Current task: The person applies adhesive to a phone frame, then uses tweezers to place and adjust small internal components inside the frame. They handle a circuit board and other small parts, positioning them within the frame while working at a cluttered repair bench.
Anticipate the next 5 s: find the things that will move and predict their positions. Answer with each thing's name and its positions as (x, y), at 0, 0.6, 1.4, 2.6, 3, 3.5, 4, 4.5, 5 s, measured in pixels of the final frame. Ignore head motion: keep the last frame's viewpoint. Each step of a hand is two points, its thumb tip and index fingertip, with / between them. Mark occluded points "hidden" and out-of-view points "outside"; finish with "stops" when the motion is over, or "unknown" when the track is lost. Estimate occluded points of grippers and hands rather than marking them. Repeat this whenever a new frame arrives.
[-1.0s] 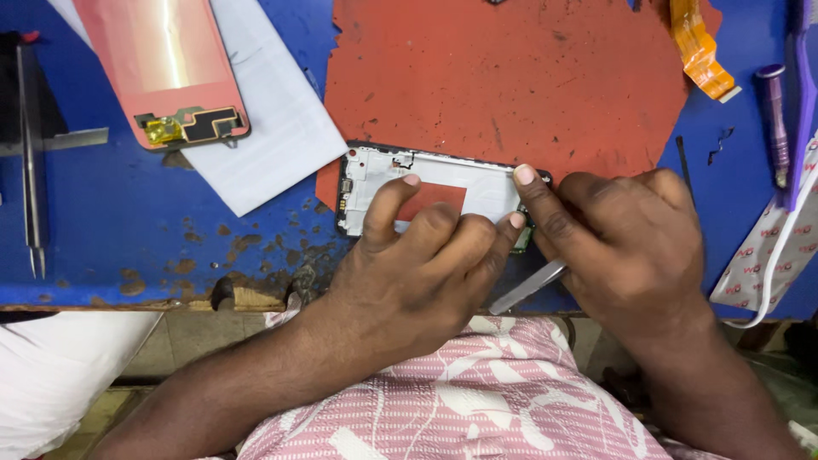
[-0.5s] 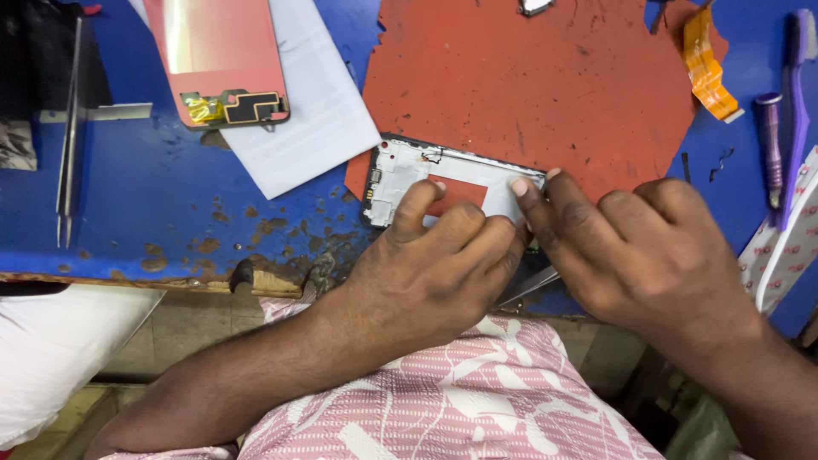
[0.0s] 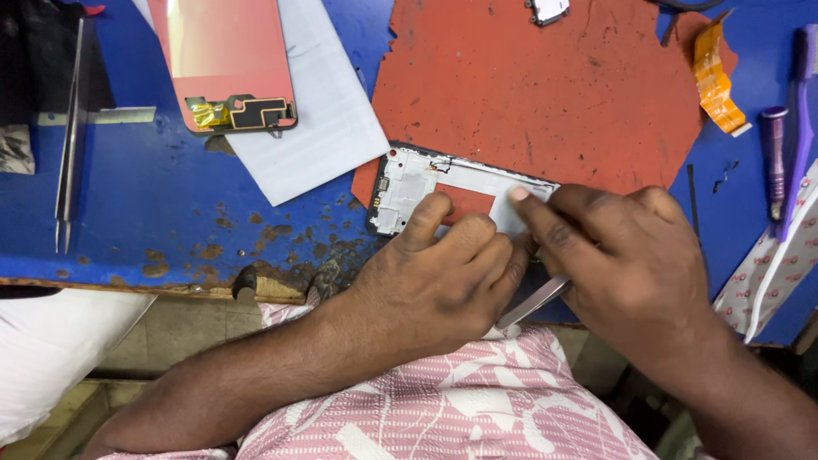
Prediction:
white phone frame with black rim: (469, 204) (474, 209) (474, 201) (500, 204) (490, 200) (479, 193) stops
silver pointed tweezers: (550, 290) (520, 265) (767, 316) (737, 285) (778, 270) (660, 199) (633, 173) stops
black and yellow glue tube: hidden hidden hidden hidden hidden hidden outside (749, 239) (648, 271)
left hand: (499, 271)/(507, 242) (489, 278)/(473, 285) (493, 264)/(537, 231) (509, 272)/(586, 183) (504, 268)/(572, 181) (346, 120)/(374, 86) (280, 165)/(345, 118) (505, 276)/(518, 228) (553, 299)/(531, 272)
right hand: (537, 237)/(520, 193) (504, 228)/(482, 182) (691, 242)/(685, 220) (741, 280)/(759, 278) (790, 274)/outside (710, 231)/(714, 199) outside (715, 255)/(785, 208) (684, 280)/(709, 225)

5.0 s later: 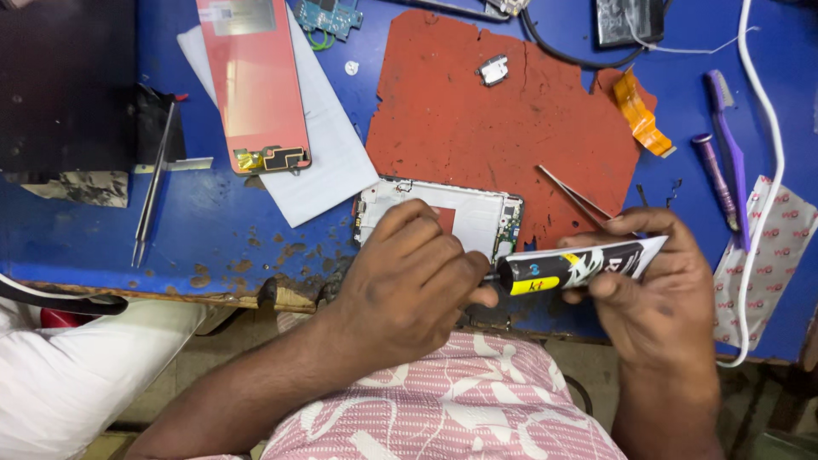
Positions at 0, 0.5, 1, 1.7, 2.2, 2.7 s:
black and yellow glue tube: (575, 267) (627, 253) (603, 247) (599, 251) (583, 230) (591, 234)
left hand: (493, 291)/(474, 271) (462, 282)/(454, 262) (453, 273)/(456, 258) (454, 273)/(457, 258) (453, 274)/(459, 257) (460, 280)/(459, 257)
right hand: (614, 277)/(632, 231) (636, 271)/(698, 260) (598, 249)/(652, 254) (596, 254)/(622, 251) (583, 241)/(598, 220) (584, 248)/(600, 233)

